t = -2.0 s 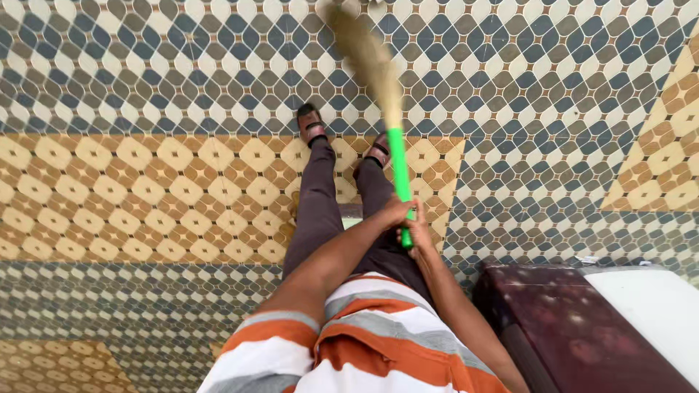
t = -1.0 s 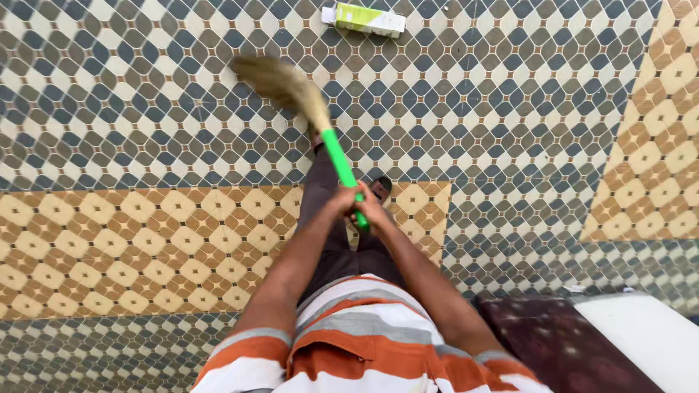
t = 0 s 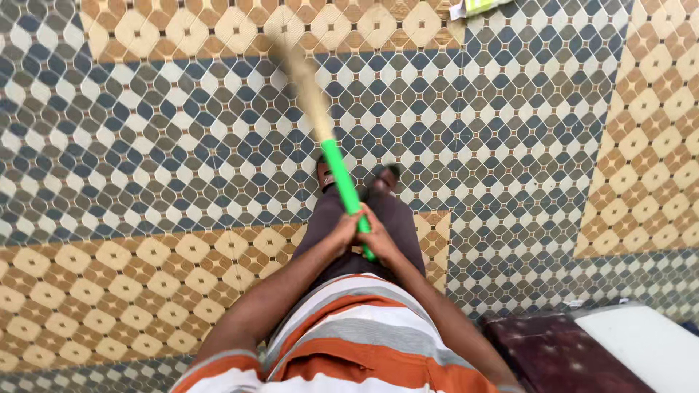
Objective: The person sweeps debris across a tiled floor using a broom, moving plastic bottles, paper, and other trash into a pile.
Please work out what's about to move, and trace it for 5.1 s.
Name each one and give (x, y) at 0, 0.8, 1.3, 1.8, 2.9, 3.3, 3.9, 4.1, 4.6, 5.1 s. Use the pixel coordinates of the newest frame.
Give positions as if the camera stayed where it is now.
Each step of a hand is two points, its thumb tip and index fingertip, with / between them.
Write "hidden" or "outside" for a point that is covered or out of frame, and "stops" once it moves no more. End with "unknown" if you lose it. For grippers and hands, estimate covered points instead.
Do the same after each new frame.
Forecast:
grass broom with green handle: (329, 142) (528, 65) (365, 30) (550, 5) outside outside outside outside outside outside
long green and white carton: (483, 5) outside outside outside outside stops
small white paper slip: hidden hidden hidden hidden outside outside (657, 32) stops
left hand: (361, 208)/(366, 210) (487, 140)/(474, 139) (396, 101)/(396, 118) (526, 85)/(512, 89) (337, 0)/(337, 5) outside outside outside outside outside
right hand: (358, 235)/(363, 200) (483, 135)/(501, 124) (407, 112)/(406, 85) (511, 80)/(521, 74) (339, 14)/outside outside outside outside outside outside

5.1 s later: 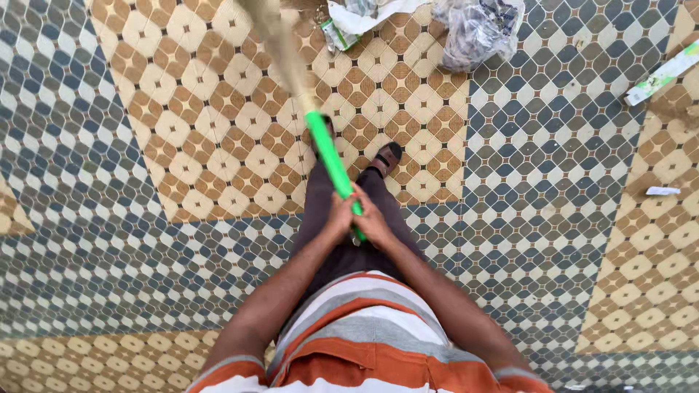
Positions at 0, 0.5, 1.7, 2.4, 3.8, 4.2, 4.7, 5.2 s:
grass broom with green handle: (312, 114) (406, 81) (264, 61) (505, 13) outside outside outside outside
left hand: (357, 190)/(349, 184) (410, 167)/(408, 168) (313, 141)/(309, 136) (445, 117)/(437, 102) (500, 129)/(495, 125) (346, 61)/(355, 70) (407, 25)/(410, 27) (409, 39)/(403, 43)
right hand: (352, 214)/(354, 181) (396, 164)/(403, 155) (309, 152)/(309, 123) (431, 111)/(454, 105) (486, 159)/(516, 113) (348, 87)/(339, 45) (380, 31)/(394, 15) (383, 40)/(409, 10)

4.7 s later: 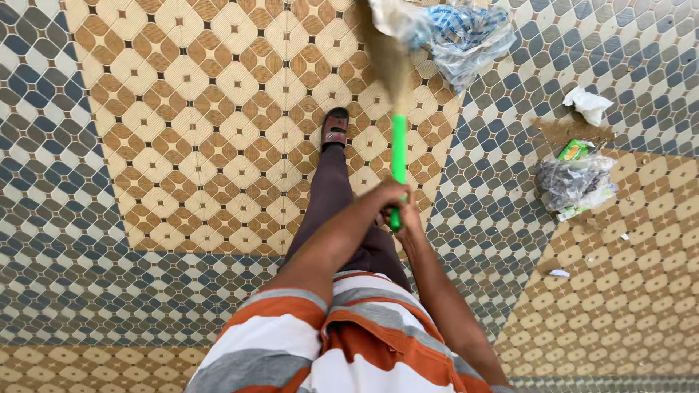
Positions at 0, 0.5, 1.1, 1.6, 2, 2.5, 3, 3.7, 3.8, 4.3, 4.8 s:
grass broom with green handle: (399, 116) (420, 137) (479, 92) (612, 142) (577, 70) outside outside outside outside (550, 29) outside
small blue patterned plastic wrap: (467, 38) (584, 45) (587, 52) outside outside (665, 97) stops
twisted white paper scrap: (393, 16) (513, 36) (535, 29) outside (611, 55) stops
left hand: (413, 201)/(413, 196) (415, 228)/(409, 219) (471, 161)/(456, 154) (548, 213)/(531, 204) (520, 187)/(515, 173) (365, 75)/(360, 77) (372, 53)/(358, 57) (354, 68)/(348, 73) (382, 77)/(369, 82) (481, 116)/(464, 105) (436, 46)/(430, 52)
right hand: (392, 202)/(403, 186) (400, 243)/(421, 215) (453, 167)/(461, 156) (554, 211)/(571, 205) (527, 200)/(555, 169) (369, 98)/(366, 57) (352, 63)/(367, 43) (350, 72)/(362, 41) (374, 81)/(385, 60) (483, 101)/(506, 94) (444, 47)/(453, 18)

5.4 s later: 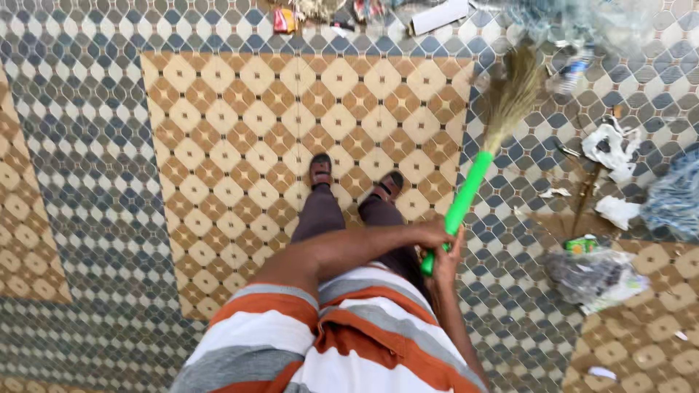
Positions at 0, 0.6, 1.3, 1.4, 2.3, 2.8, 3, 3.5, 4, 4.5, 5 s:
grass broom with green handle: (485, 153) (262, 80) (333, 34) (301, 31) outside (174, 9) outside outside outside outside outside
plastic bottle with blue label: (572, 71) (615, 58) stops
long white box: (439, 15) (439, 15) outside outside (471, 18) stops
red and yellow packet: (285, 20) (285, 20) outside outside outside hidden hidden hidden hidden hidden hidden
small red carton: (368, 9) (368, 9) outside outside outside stops
left hand: (455, 238)/(449, 231) (317, 151)/(317, 148) (327, 137)/(322, 127) (302, 137)/(300, 132) (294, 90)/(292, 86) (227, 73)/(227, 77) (263, 59)/(258, 66) (316, 22)/(312, 17) outside outside outside/(235, 2)
right hand: (431, 234)/(457, 218) (304, 167)/(305, 134) (293, 133)/(321, 112) (274, 141)/(299, 113) (270, 97)/(293, 79) (207, 82)/(210, 55) (239, 58)/(247, 42) (278, 4)/outside outside outside outside

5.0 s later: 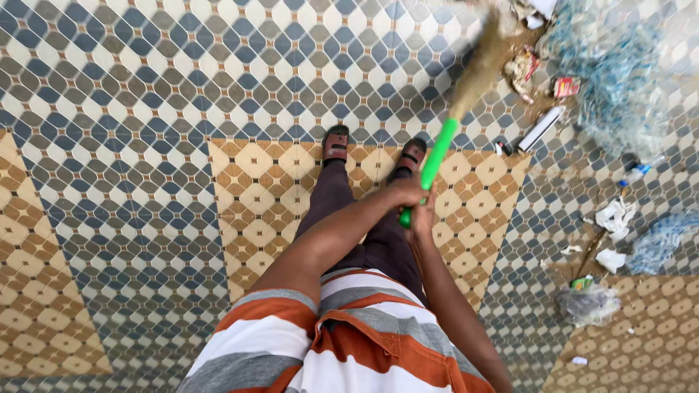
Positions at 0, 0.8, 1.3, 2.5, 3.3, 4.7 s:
grass broom with green handle: (452, 120) (353, 45) outside outside outside outside
left hand: (426, 195)/(420, 187) (369, 129)/(358, 118) (430, 130)/(421, 101) outside outside outside
right hand: (411, 196)/(428, 181) (361, 145)/(368, 120) (427, 137)/(450, 103) outside outside outside

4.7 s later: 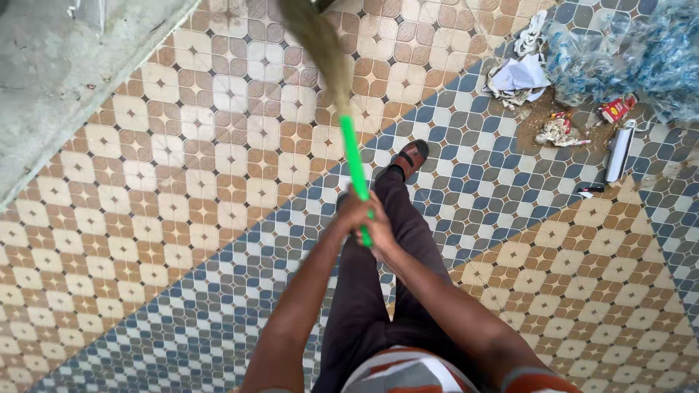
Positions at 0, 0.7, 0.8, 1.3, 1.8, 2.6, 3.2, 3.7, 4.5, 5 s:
grass broom with green handle: (346, 118) (409, 116) (470, 81) (470, 59) outside outside outside outside outside outside
left hand: (375, 202)/(363, 191) (432, 194)/(420, 182) (477, 174)/(464, 157) (464, 181)/(454, 157) (508, 98)/(495, 73) outside outside outside outside outside
right hand: (359, 218)/(366, 192) (425, 222)/(435, 190) (456, 195)/(471, 168) (463, 207)/(483, 162) (498, 91)/(541, 67) outside outside outside outside outside

